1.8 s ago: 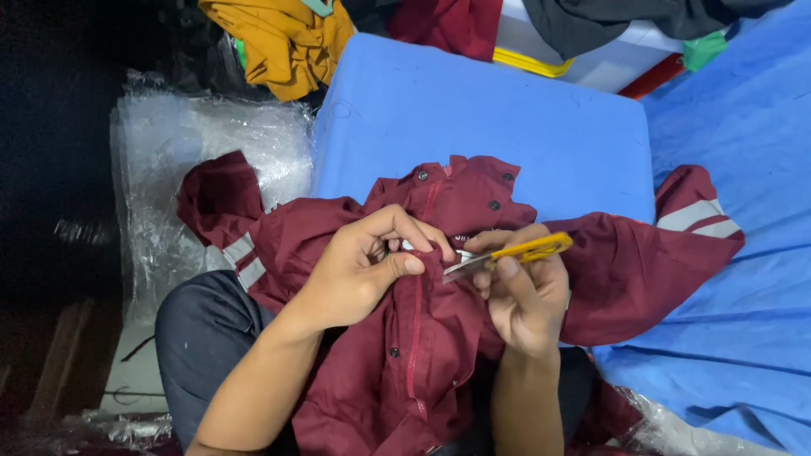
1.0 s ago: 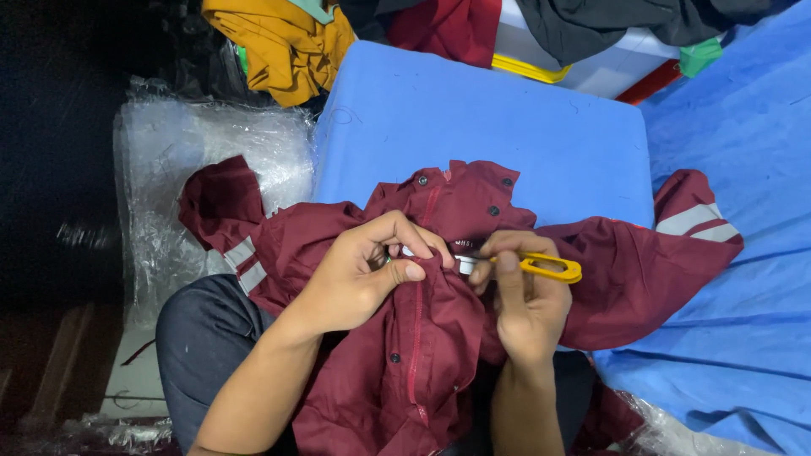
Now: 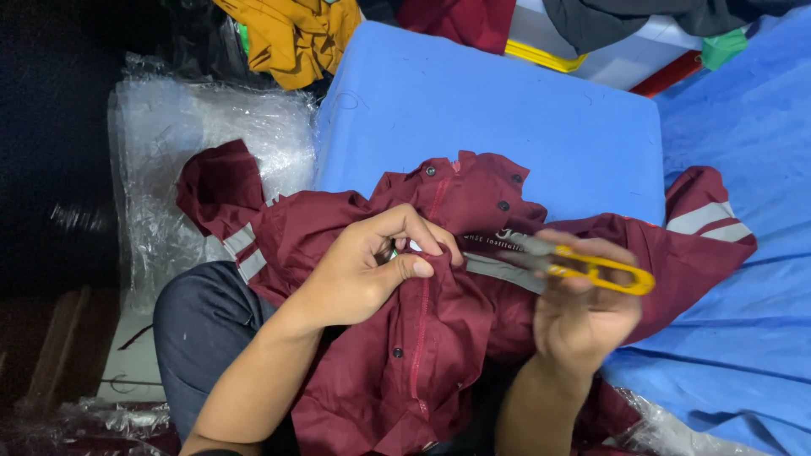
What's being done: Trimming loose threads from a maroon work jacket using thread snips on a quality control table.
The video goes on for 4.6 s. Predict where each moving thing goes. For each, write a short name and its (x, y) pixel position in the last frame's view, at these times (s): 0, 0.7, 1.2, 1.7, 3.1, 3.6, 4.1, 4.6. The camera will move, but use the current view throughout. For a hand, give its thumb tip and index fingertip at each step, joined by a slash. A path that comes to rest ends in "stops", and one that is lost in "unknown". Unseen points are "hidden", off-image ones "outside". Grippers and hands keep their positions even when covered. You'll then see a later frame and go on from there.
yellow thread snips: (580, 266) (507, 264) (508, 269) (569, 261) (543, 280) (550, 274) stops
left hand: (437, 261)/(430, 258) (433, 260)/(432, 258) (437, 262)/(432, 259) (438, 258)/(434, 255) (371, 194)/(388, 211) (440, 296)/(464, 273) (404, 358)/(397, 351) (429, 259)/(434, 272)
right hand: (576, 284)/(581, 248) (511, 276)/(507, 252) (508, 280)/(503, 262) (555, 262)/(541, 268) (501, 255)/(497, 270) (500, 255)/(503, 272) (501, 255)/(510, 274) (506, 258)/(500, 269)

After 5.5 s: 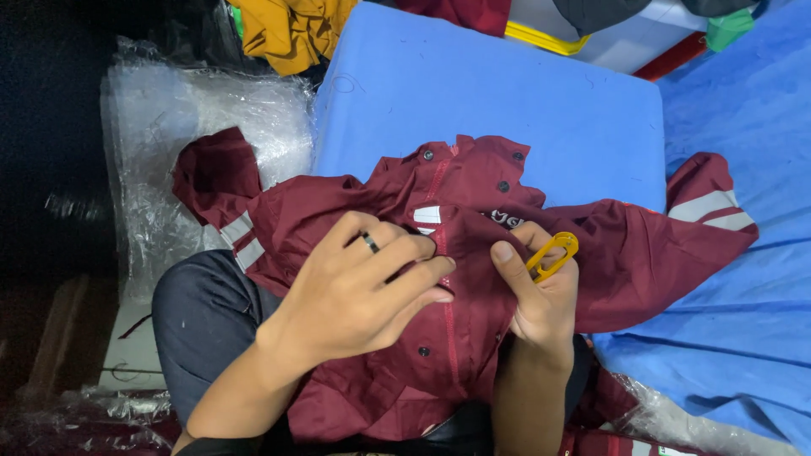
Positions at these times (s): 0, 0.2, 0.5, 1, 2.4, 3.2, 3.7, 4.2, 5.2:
yellow thread snips: (550, 258) (548, 259) (548, 260) (548, 258) (550, 259) (550, 258) (550, 257) (615, 291) (536, 280)
left hand: (452, 285)/(444, 261) (446, 262)/(419, 293) (447, 260)/(431, 275) (445, 279)/(443, 265) (420, 347)/(407, 351) (444, 265)/(454, 284) (443, 257)/(454, 289) (437, 258)/(444, 285) (438, 261)/(434, 285)
right hand: (496, 244)/(506, 263) (495, 244)/(504, 261) (494, 244)/(502, 258) (495, 244)/(502, 261) (496, 244)/(504, 263) (498, 241)/(505, 262) (509, 236)/(512, 264) (659, 265)/(577, 264) (504, 299)/(505, 296)

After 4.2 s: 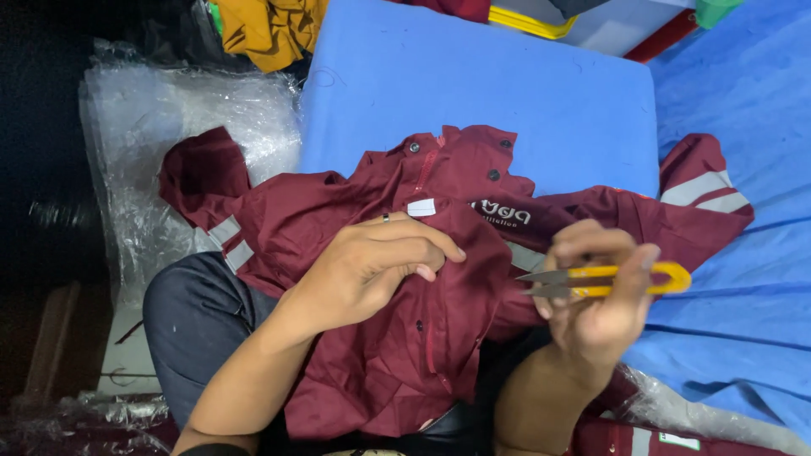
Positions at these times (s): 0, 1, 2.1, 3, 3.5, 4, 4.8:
yellow thread snips: (604, 280) (524, 271) (514, 262) (584, 224) (529, 271) (537, 264) (564, 255)
left hand: (422, 253)/(430, 280) (423, 256)/(419, 280) (425, 255)/(422, 280) (432, 258)/(423, 272) (408, 249)/(410, 258) (397, 253)/(367, 256) (374, 193)/(369, 202)
right hand: (648, 252)/(566, 254) (492, 292)/(493, 289) (485, 284)/(489, 268) (552, 248)/(550, 251) (474, 262)/(472, 249) (485, 255)/(489, 265) (520, 231)/(518, 237)

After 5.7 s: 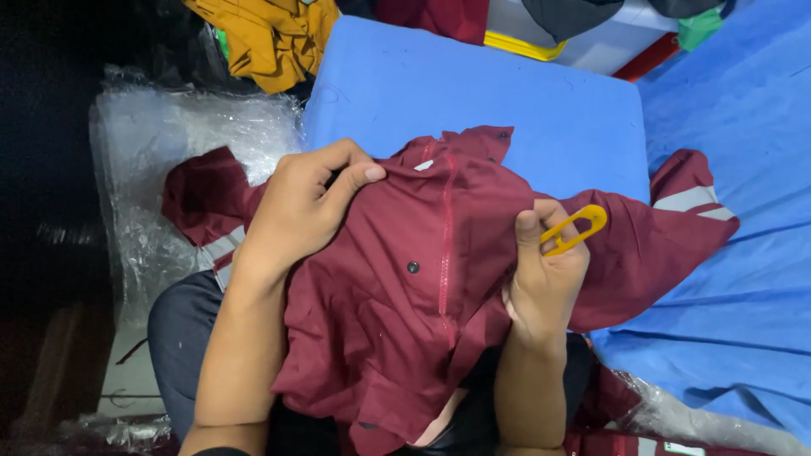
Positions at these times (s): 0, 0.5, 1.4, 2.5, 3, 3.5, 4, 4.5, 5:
maroon work jacket: (431, 272) (427, 254) (434, 272) (434, 274) (434, 272) (426, 274) (432, 271) (425, 251) (424, 263)
yellow thread snips: (569, 232) (548, 196) (511, 270) (532, 243) (540, 279) (587, 257) (539, 255) (537, 207) (517, 221)
left hand: (375, 159)/(371, 185) (378, 149)/(371, 140) (436, 310)/(450, 186) (457, 332)/(410, 320) (414, 300)/(384, 324) (399, 304)/(351, 306) (385, 226)/(366, 196) (364, 105)/(358, 138) (463, 289)/(445, 225)
right hand: (533, 211)/(521, 224) (511, 180)/(503, 190) (506, 282)/(516, 277) (505, 255)/(504, 217) (501, 330)/(494, 302) (543, 269)/(532, 272) (497, 251)/(494, 236) (492, 199)/(503, 213) (469, 209)/(468, 211)

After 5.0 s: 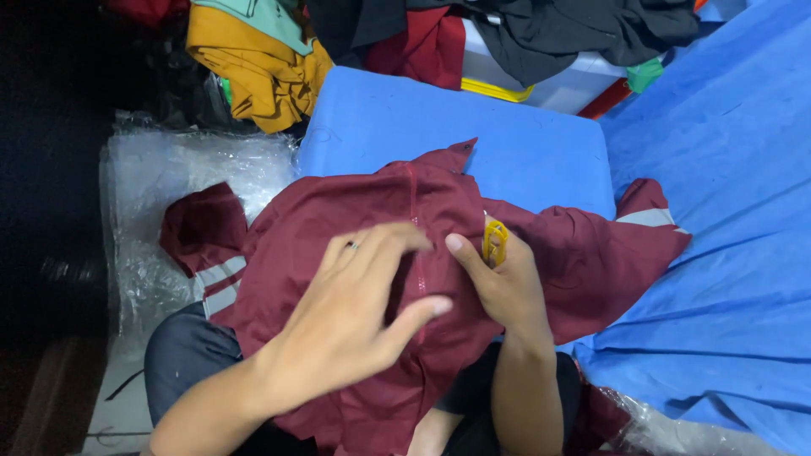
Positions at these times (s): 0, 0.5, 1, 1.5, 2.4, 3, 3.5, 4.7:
yellow thread snips: (494, 244) (506, 239) (505, 248) (515, 240) (517, 246) (516, 249) (518, 253) (518, 257)
left hand: (446, 304)/(429, 248) (422, 248)/(428, 229) (412, 244)/(423, 250) (422, 252)/(421, 265) (423, 253)/(425, 249) (422, 248)/(433, 259) (411, 270)/(417, 294) (428, 260)/(410, 258)
right hand: (451, 235)/(451, 237) (470, 233)/(494, 259) (477, 249)/(466, 255) (484, 242)/(474, 248) (485, 251)/(474, 254) (485, 255)/(474, 255) (488, 260)/(476, 258) (481, 264)/(472, 262)

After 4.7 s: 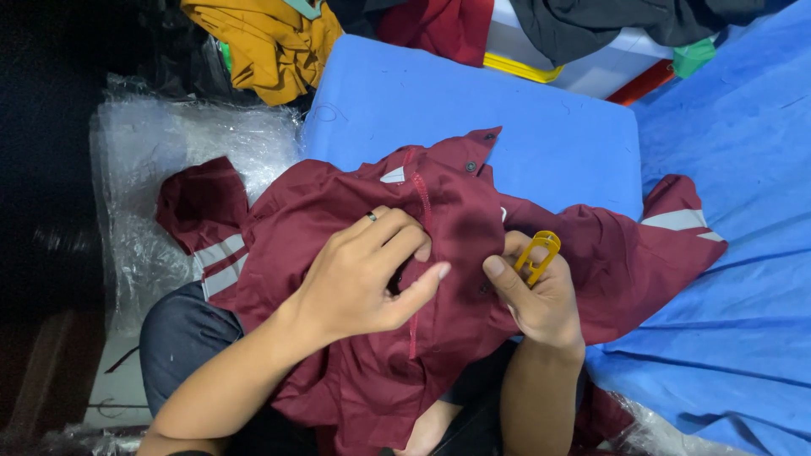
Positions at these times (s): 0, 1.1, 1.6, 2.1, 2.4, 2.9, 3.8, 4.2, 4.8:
yellow thread snips: (536, 258) (527, 268) (526, 244) (537, 250) (535, 253) (536, 251) (532, 256) (544, 248) (549, 252)
left hand: (438, 264)/(418, 260) (418, 245)/(408, 259) (436, 263)/(425, 259) (441, 269)/(430, 256) (435, 259)/(425, 257) (424, 253)/(417, 258) (430, 258)/(418, 268) (427, 273)/(433, 244) (423, 270)/(444, 216)
right hand: (495, 264)/(484, 261) (487, 266)/(478, 265) (465, 248)/(478, 241) (473, 258)/(490, 261) (471, 260)/(485, 263) (479, 257)/(489, 258) (483, 266)/(488, 265) (506, 237)/(493, 238) (577, 242)/(544, 229)

